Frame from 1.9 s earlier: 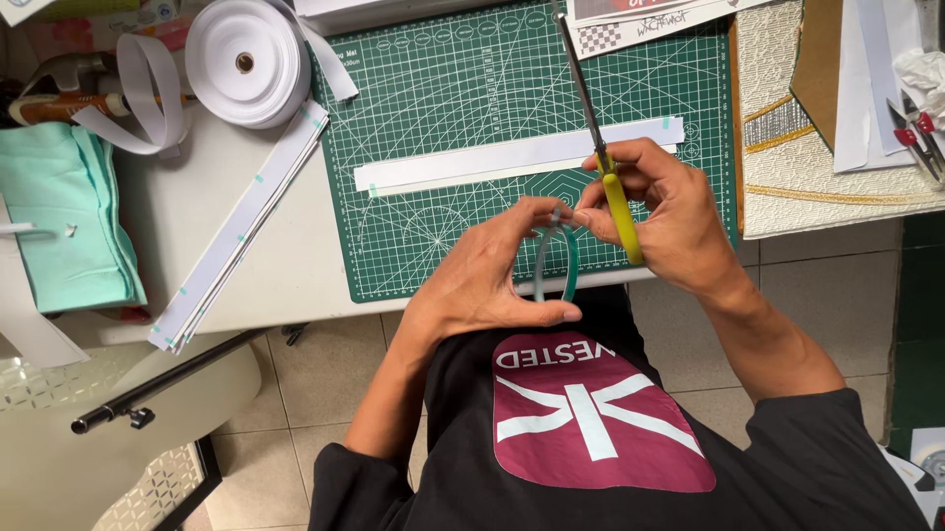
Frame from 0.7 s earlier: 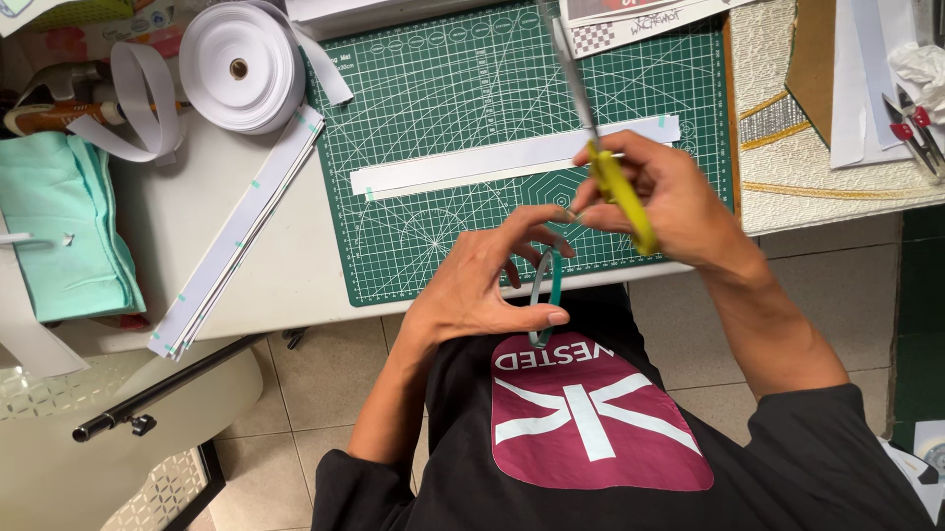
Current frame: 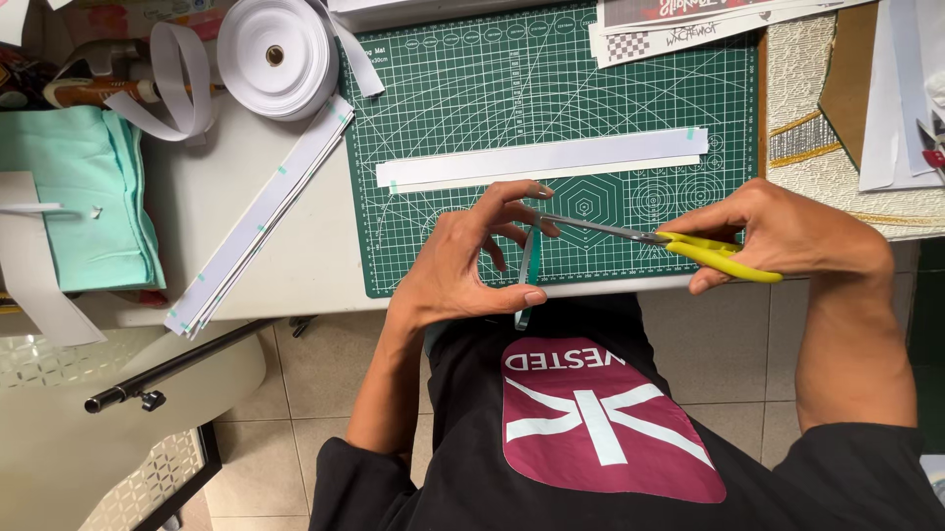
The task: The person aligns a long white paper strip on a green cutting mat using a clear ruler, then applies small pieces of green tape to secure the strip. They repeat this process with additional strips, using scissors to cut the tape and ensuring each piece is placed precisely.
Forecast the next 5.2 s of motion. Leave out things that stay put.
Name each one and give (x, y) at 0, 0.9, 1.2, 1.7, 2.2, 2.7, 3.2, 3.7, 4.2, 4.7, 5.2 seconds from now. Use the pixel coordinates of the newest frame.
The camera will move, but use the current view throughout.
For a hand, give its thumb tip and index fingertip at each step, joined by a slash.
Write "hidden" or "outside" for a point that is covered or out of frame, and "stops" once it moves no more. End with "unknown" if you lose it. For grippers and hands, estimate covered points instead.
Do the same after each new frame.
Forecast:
yellow-handled scissors: (667, 239) (676, 239) (694, 233) (913, 132) (887, 149) stops
green tape roll: (529, 274) (532, 286) (532, 280) (561, 243) (590, 252) (703, 217) (884, 101) (913, 109) stops
small green tape piece: hidden hidden hidden hidden hidden hidden hidden (578, 209) (617, 224) (709, 215) (683, 189)
small green tape piece: hidden hidden hidden hidden hidden hidden hidden (581, 203) (602, 213) (648, 164) (698, 128)
left hand: (544, 299)/(544, 187) (545, 313)/(555, 203) (544, 304)/(551, 192) (577, 280)/(544, 159) (611, 284)/(568, 162) (626, 274)/(569, 166) (588, 267)/(539, 192) (606, 278)/(578, 203) (607, 278)/(599, 213) (641, 224)/(651, 162) (668, 155)/(694, 123)
right hand: (690, 300)/(655, 233) (696, 289)/(665, 232) (724, 281)/(690, 224) (872, 164)/(933, 151) (829, 173)/(842, 165) (701, 241)/(702, 223) (876, 142)/(882, 133) (619, 213)/(633, 195) (620, 226)/(640, 209) (708, 227)/(737, 216) (710, 222)/(721, 211)

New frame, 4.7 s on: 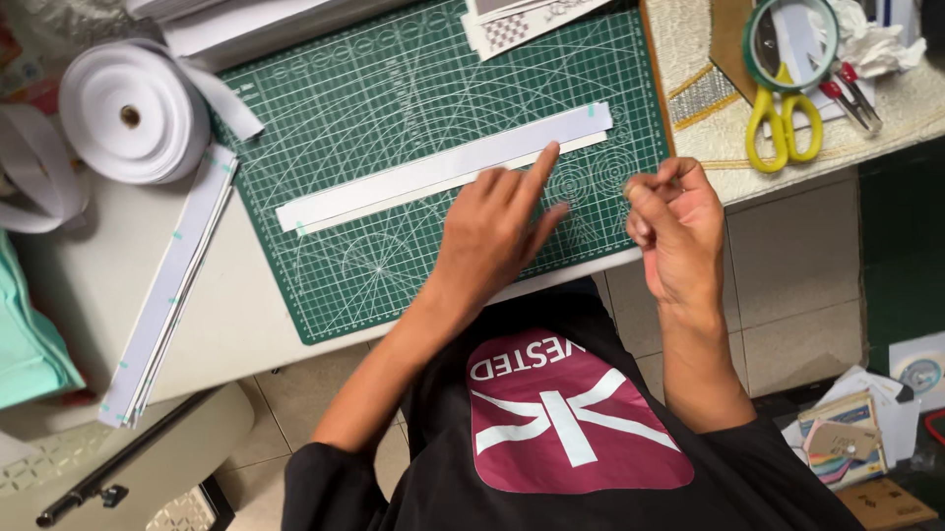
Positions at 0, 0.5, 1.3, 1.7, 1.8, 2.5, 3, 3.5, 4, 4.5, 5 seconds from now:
small green tape piece: (632, 180) (606, 154) (597, 155) (594, 152) (594, 152) (592, 152) (593, 153) (594, 154) (601, 163) (598, 141) (594, 142)
small green tape piece: (555, 145) (602, 93) (597, 94) (596, 92) (595, 93) (595, 92) (596, 92) (598, 89) (600, 83) (603, 81) (607, 79)
left hand: (564, 206)/(556, 144) (579, 126)/(597, 89) (580, 130)/(593, 93) (584, 128)/(591, 91) (585, 130)/(591, 91) (587, 134)/(593, 92) (587, 137)/(594, 94) (586, 137)/(597, 88) (586, 131)/(598, 81) (593, 131)/(599, 79) (596, 132)/(603, 79)
right hand: (633, 193)/(659, 176) (634, 187)/(643, 173) (625, 187)/(635, 175) (624, 187)/(633, 176) (623, 187)/(633, 176) (621, 187)/(631, 175) (623, 188)/(632, 177) (622, 189)/(632, 178) (631, 192)/(637, 175) (611, 189)/(603, 146) (614, 191)/(598, 149)

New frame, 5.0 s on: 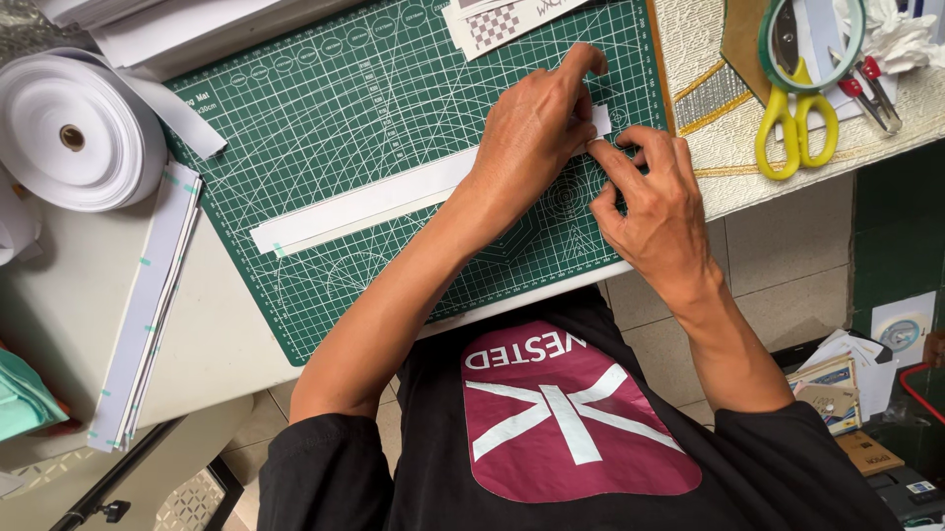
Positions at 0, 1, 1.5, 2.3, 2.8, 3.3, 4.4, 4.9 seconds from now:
small green tape piece: (602, 66) (602, 65) (599, 63) (529, 93) (479, 173) (453, 190) (418, 161) (295, 187)
left hand: (590, 124)/(598, 68) (590, 123)/(598, 67) (587, 118)/(598, 66) (529, 144)/(532, 96) (492, 242)/(470, 175) (485, 253)/(442, 193) (352, 238)/(306, 229) (388, 240)/(307, 213)
right hand: (609, 188)/(592, 145) (611, 186)/(594, 140) (614, 180)/(604, 132) (607, 170)/(601, 125) (600, 163)/(600, 138) (485, 209)/(491, 174) (420, 164)/(416, 129) (290, 185)/(279, 153)

